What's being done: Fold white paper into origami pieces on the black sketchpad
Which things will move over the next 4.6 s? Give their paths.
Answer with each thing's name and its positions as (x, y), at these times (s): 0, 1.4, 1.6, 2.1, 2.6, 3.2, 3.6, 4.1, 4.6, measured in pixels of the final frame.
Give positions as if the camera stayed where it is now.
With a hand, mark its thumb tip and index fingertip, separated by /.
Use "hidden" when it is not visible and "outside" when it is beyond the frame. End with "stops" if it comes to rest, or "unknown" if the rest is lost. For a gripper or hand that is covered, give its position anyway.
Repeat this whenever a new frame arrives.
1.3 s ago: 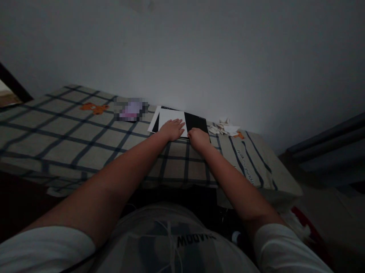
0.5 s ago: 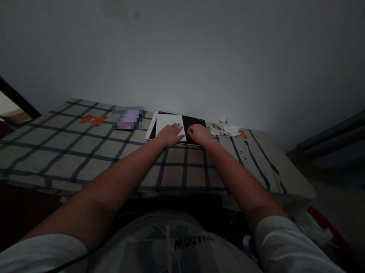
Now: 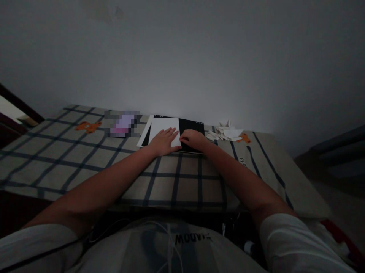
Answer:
white paper sheet: (165, 130) (168, 130) (168, 129) (171, 130) (172, 128) (175, 132) (178, 130) (179, 130) (177, 138)
left hand: (181, 147)/(178, 132) (172, 144)/(176, 141) (169, 142)/(174, 139) (161, 130)/(160, 127) (159, 124)/(158, 127) (161, 132)/(161, 136) (166, 135)/(164, 129) (184, 149)/(185, 134) (175, 145)/(177, 137)
right hand: (181, 139)/(181, 140) (176, 149)/(175, 141) (176, 151)/(176, 146) (181, 142)/(180, 143) (184, 137)/(187, 140) (191, 135)/(192, 137) (191, 139)/(191, 143) (193, 144)/(191, 150) (184, 140)/(183, 132)

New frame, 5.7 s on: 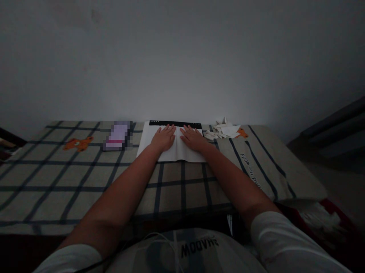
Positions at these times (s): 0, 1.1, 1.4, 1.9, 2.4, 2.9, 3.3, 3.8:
white paper sheet: (177, 143) (178, 144) (178, 143) (177, 143) (175, 144) (174, 148) stops
left hand: (174, 136)/(177, 128) (174, 136)/(176, 128) (175, 136)/(176, 127) (175, 136)/(174, 125) (171, 128)/(171, 119) (167, 124)/(169, 126) stops

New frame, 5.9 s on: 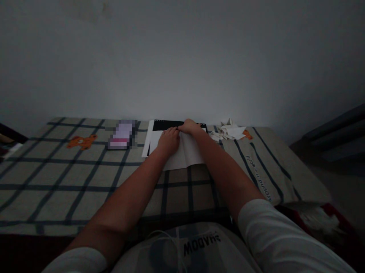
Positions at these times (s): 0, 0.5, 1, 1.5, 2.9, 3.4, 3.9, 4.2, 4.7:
right hand: (178, 128)/(183, 126) (178, 128)/(183, 126) (184, 129)/(187, 130) (186, 129)/(187, 131) (182, 138)/(181, 129) (181, 138)/(181, 130) unknown

